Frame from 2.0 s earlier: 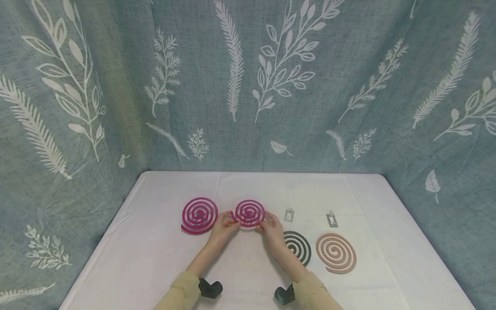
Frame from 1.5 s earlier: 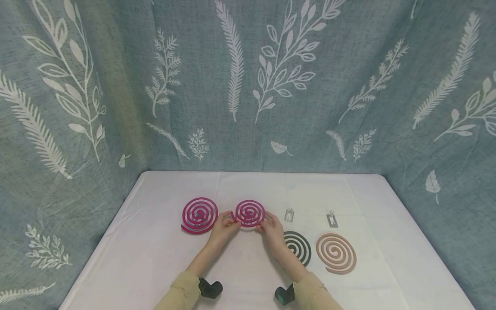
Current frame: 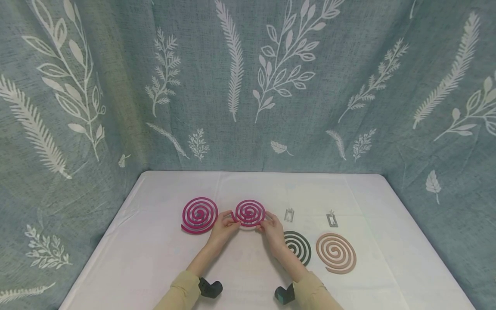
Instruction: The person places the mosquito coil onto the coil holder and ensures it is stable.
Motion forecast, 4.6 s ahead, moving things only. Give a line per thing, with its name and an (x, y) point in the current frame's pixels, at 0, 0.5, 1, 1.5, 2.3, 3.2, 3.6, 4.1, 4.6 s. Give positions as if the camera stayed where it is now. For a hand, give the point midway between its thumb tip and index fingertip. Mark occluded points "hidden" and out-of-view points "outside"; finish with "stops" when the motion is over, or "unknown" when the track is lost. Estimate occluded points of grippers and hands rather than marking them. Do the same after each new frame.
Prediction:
left hand: (228, 214) (227, 215) (227, 214) (227, 215) (226, 215) (223, 219) (222, 217) (236, 213) (249, 217)
right hand: (254, 215) (254, 215) (254, 215) (254, 215) (254, 215) (257, 218) (260, 217) (266, 214) (275, 217)

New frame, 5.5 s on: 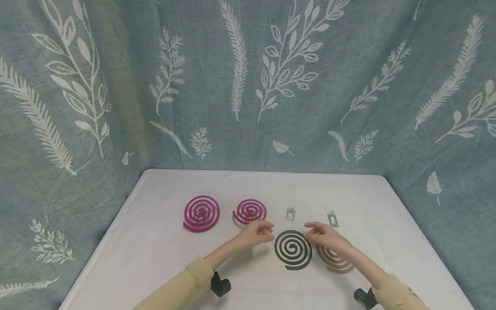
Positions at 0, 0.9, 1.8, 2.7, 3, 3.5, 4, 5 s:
left hand: (263, 229) (266, 239) (267, 241) (268, 242) (268, 241) (268, 241) (269, 239) (269, 235)
right hand: (294, 229) (300, 238) stops

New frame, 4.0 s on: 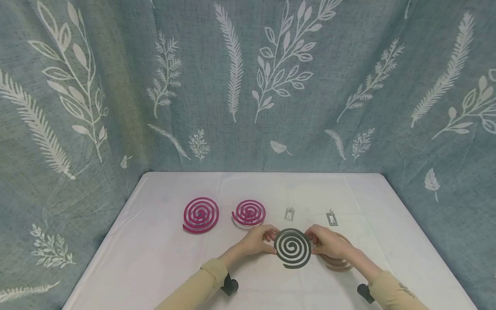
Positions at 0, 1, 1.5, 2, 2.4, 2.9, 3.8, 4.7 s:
dark green mosquito coil: (292, 247) (291, 244) (291, 236) (289, 228) (288, 225) (289, 220) (293, 212) (292, 212)
left hand: (268, 239) (268, 235) (266, 227) (264, 222) (263, 222) (264, 218) (266, 214) (268, 214)
right hand: (296, 241) (295, 239) (295, 233) (295, 226) (293, 224) (294, 220) (295, 217) (294, 215)

